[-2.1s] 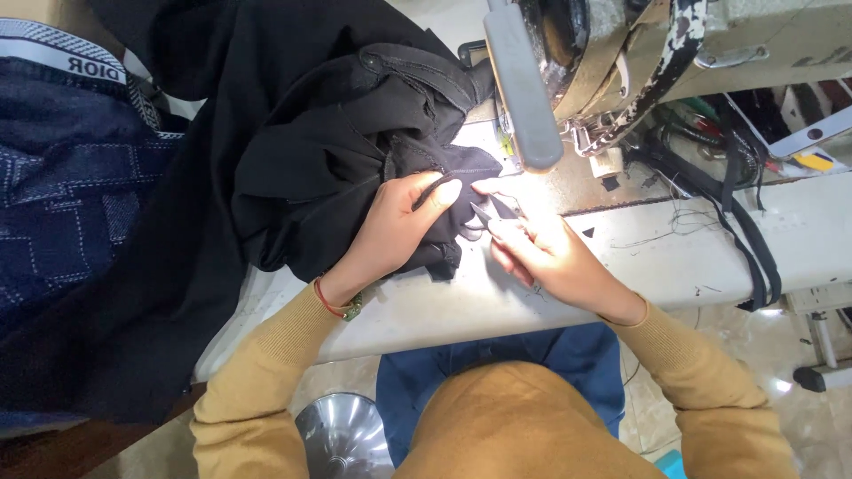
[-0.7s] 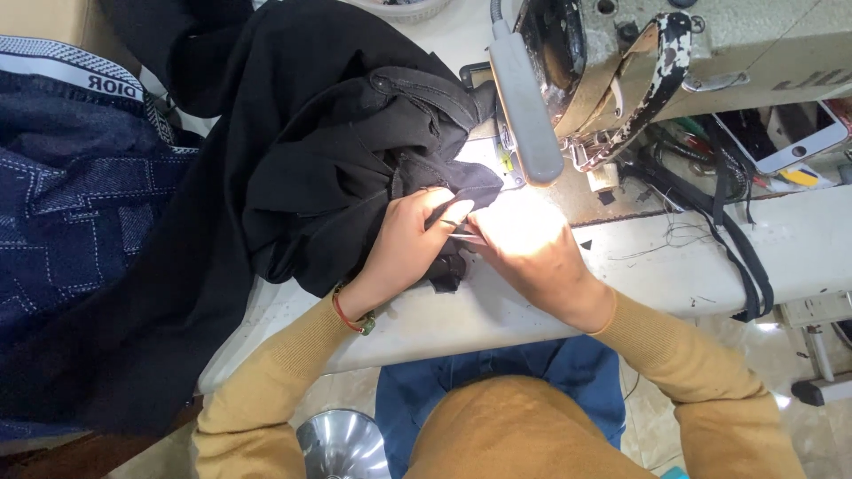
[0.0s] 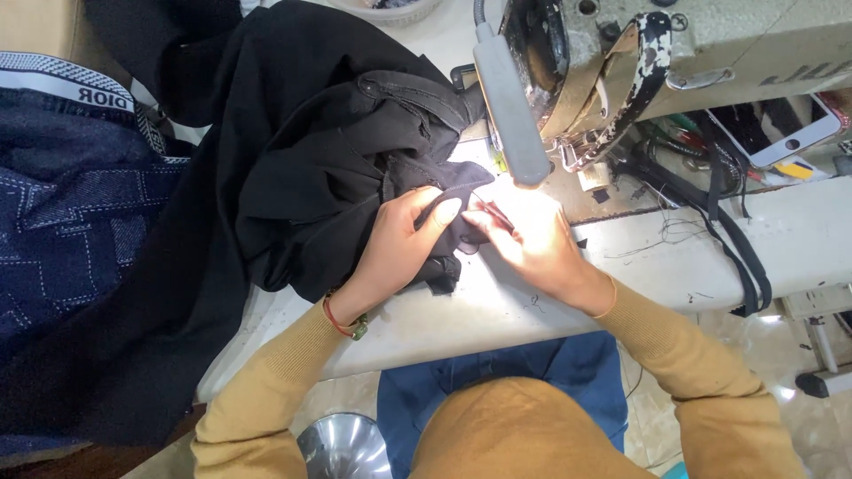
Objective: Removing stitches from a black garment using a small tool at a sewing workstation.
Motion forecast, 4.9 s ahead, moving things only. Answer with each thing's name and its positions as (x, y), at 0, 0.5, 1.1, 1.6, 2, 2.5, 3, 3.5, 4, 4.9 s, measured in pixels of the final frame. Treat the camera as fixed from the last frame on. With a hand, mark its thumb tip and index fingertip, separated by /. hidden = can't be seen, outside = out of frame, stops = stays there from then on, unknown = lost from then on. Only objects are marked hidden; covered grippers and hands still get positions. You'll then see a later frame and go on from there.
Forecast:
small metal thread snips: (498, 220) (517, 214) (506, 218) (507, 239) (501, 233) (504, 231) (516, 209) (502, 218) (520, 202) (506, 228)
right hand: (474, 213)/(475, 205) (500, 208)/(505, 204) (481, 210)/(480, 202) (488, 229)/(480, 260) (478, 219)/(483, 266) (489, 224)/(481, 258) (494, 204)/(489, 233) (476, 213)/(479, 209) (501, 199)/(500, 193) (477, 220)/(478, 221)

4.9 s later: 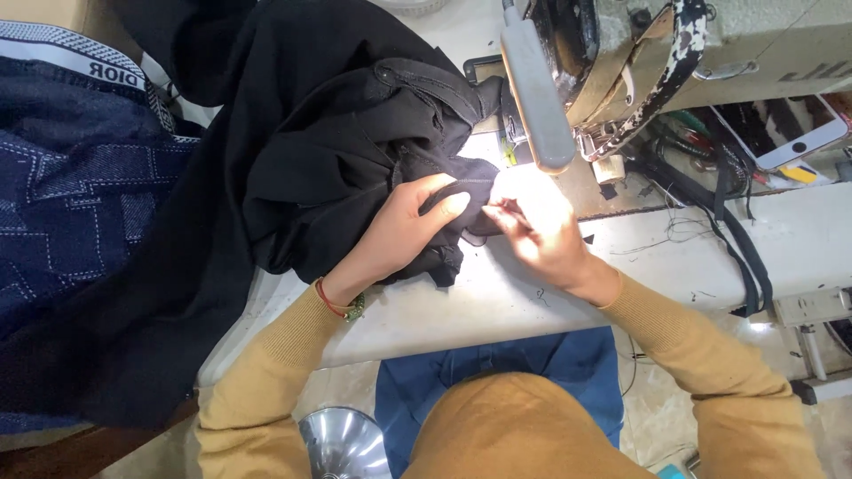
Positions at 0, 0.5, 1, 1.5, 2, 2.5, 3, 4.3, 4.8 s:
black garment: (319, 162) (306, 157) (316, 158) (313, 157) (328, 150) (332, 150) (332, 149) (318, 159) (324, 156)
small metal thread snips: (519, 218) (520, 208) (490, 215) (512, 209) (519, 221) (511, 230) (509, 232) (516, 223) (533, 208)
left hand: (467, 190)/(473, 185) (438, 180)/(448, 195) (449, 189)/(458, 198) (466, 217)/(466, 207) (453, 217)/(447, 238) (460, 226)/(452, 247) (459, 230)/(452, 248) (462, 236)/(450, 254) (461, 250)/(451, 267)
right hand: (490, 208)/(491, 210) (503, 213)/(505, 197) (471, 227)/(482, 205) (477, 220)/(486, 191) (494, 238)/(511, 223) (487, 235)/(484, 204) (485, 243)/(483, 205) (474, 232)/(482, 221) (520, 202)/(525, 207)

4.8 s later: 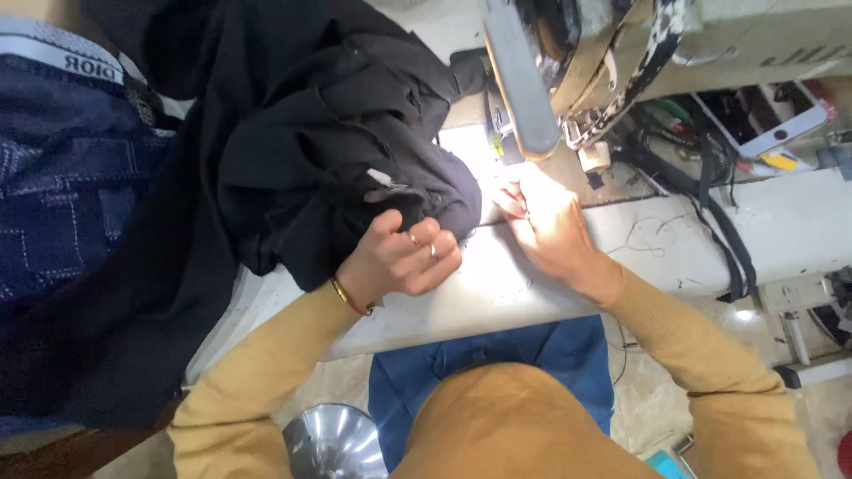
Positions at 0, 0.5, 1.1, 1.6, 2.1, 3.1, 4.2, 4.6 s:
black garment: (311, 157) (313, 160) (315, 156) (316, 157) (324, 152) (318, 157) (311, 221) (302, 171)
small metal thread snips: (520, 206) (488, 234) (510, 197) (513, 209) (504, 219) (522, 215) (511, 255) (503, 202)
left hand: (449, 249)/(440, 265) (455, 245)/(441, 263) (459, 206)/(463, 198) (440, 181)/(450, 211) (476, 212)/(474, 205) (465, 220)/(464, 213) (472, 230)/(443, 202) (463, 176)/(425, 144)
right hand: (507, 200)/(513, 206) (476, 249)/(488, 229) (488, 199)/(485, 182) (503, 204)/(492, 225) (489, 227)/(494, 271) (500, 192)/(496, 214) (488, 222)/(484, 219) (501, 186)/(486, 179)

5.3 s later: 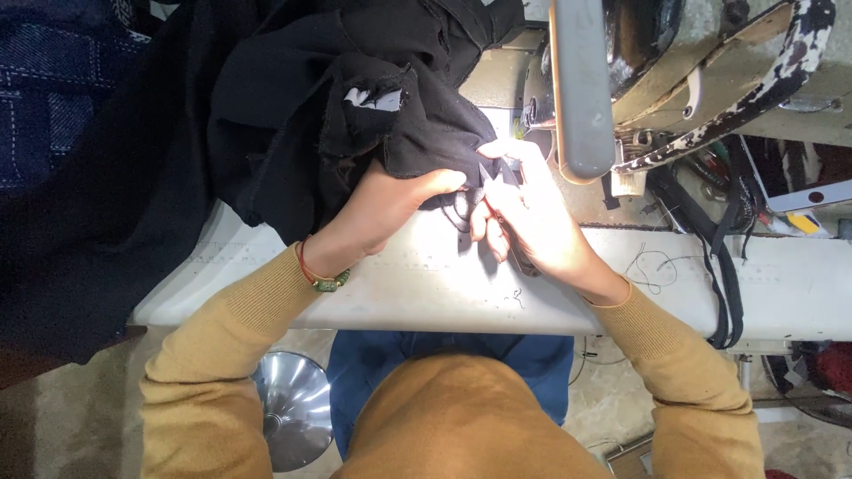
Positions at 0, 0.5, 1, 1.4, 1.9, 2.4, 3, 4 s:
small metal thread snips: (503, 213) (513, 201) (530, 194) (554, 179) (519, 221) (512, 221) (525, 191) (516, 196)
left hand: (476, 179)/(446, 137) (485, 169)/(447, 123) (472, 203)/(445, 177) (490, 171)/(461, 154) (478, 177)/(453, 168) (472, 195)/(450, 186) (479, 186)/(444, 184) (460, 184)/(469, 216)
right hand: (489, 186)/(486, 149) (504, 177)/(494, 150) (491, 176)/(500, 178) (529, 158)/(525, 168) (502, 195)/(494, 154) (495, 200)/(477, 157) (514, 175)/(497, 158) (490, 196)/(501, 180)

